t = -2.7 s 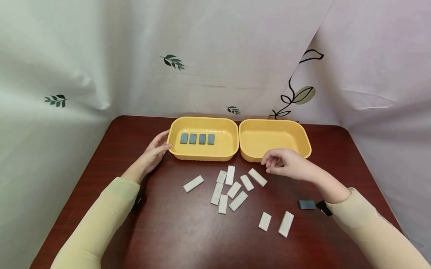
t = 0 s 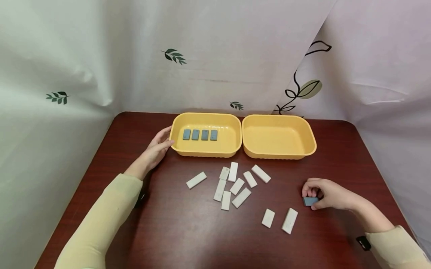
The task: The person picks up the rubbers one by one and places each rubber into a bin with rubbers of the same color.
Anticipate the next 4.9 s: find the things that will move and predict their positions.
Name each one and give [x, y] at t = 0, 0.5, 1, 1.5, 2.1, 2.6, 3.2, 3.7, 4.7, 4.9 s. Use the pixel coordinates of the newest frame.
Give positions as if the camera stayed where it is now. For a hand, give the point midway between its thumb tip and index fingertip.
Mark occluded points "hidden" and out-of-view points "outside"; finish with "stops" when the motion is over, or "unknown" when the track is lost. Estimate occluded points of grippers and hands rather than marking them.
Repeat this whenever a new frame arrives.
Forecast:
blue-gray rubber: [311, 201] [311, 202] [312, 202] [309, 201] [297, 195] [286, 188] [271, 185] [258, 181] [238, 153] [236, 146]
right hand: [308, 206] [307, 206] [308, 206] [308, 203] [296, 198] [284, 192] [270, 188] [256, 183] [236, 153] [234, 144]

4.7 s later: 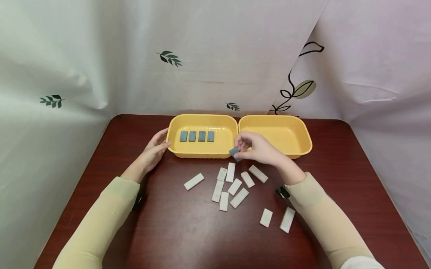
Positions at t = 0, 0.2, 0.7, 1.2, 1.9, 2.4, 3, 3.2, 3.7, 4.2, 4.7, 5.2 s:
blue-gray rubber: [235, 153] [233, 147] [228, 134] [224, 129] [219, 136] stops
right hand: [233, 153] [231, 145] [226, 131] [221, 125] [217, 132] [216, 133] [218, 130] [218, 130] [218, 129] [216, 134] stops

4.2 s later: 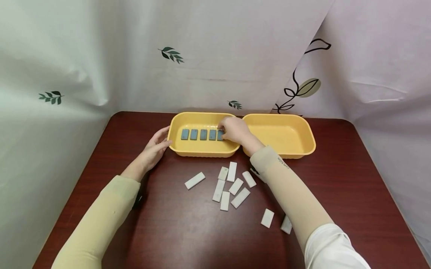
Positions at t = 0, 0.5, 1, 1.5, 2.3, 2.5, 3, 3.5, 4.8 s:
left hand: [167, 133] [167, 133] [167, 134] [167, 133] [167, 133] [167, 133] [168, 133] [167, 132] [175, 171]
right hand: [217, 133] [217, 133] [217, 136] [218, 127] [275, 113] [294, 114] [312, 127] [312, 135] [310, 137]

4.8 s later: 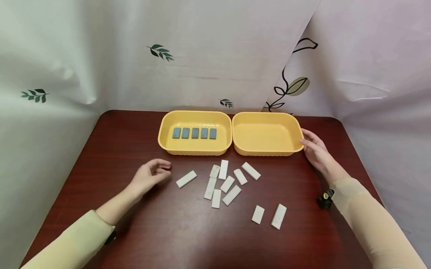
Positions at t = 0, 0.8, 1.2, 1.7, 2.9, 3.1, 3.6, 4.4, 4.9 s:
long white rubber: [187, 179] [187, 179] [187, 180] [192, 180] [245, 119] [247, 117] [248, 126] stops
left hand: [166, 170] [184, 180] [183, 181] [188, 177] [240, 115] [243, 114] [246, 121] stops

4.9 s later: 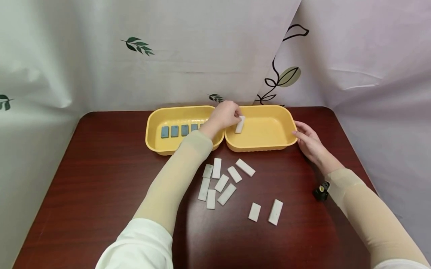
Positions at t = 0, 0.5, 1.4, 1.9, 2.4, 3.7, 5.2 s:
left hand: [238, 116] [238, 116] [239, 123] [239, 126] [238, 128] [226, 139] [205, 171]

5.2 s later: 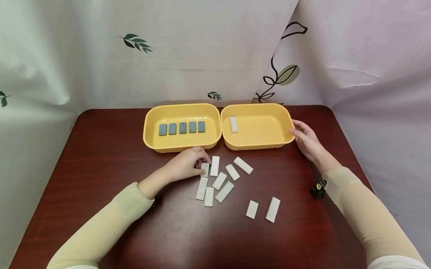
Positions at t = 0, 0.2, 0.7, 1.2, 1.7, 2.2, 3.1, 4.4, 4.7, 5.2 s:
short white rubber: [205, 170] [204, 170] [217, 152] [231, 125] [242, 120] [245, 125] [243, 124] stops
left hand: [204, 169] [204, 168] [216, 148] [232, 120] [241, 114] [244, 119] [241, 117] [246, 114] [239, 129] [208, 168]

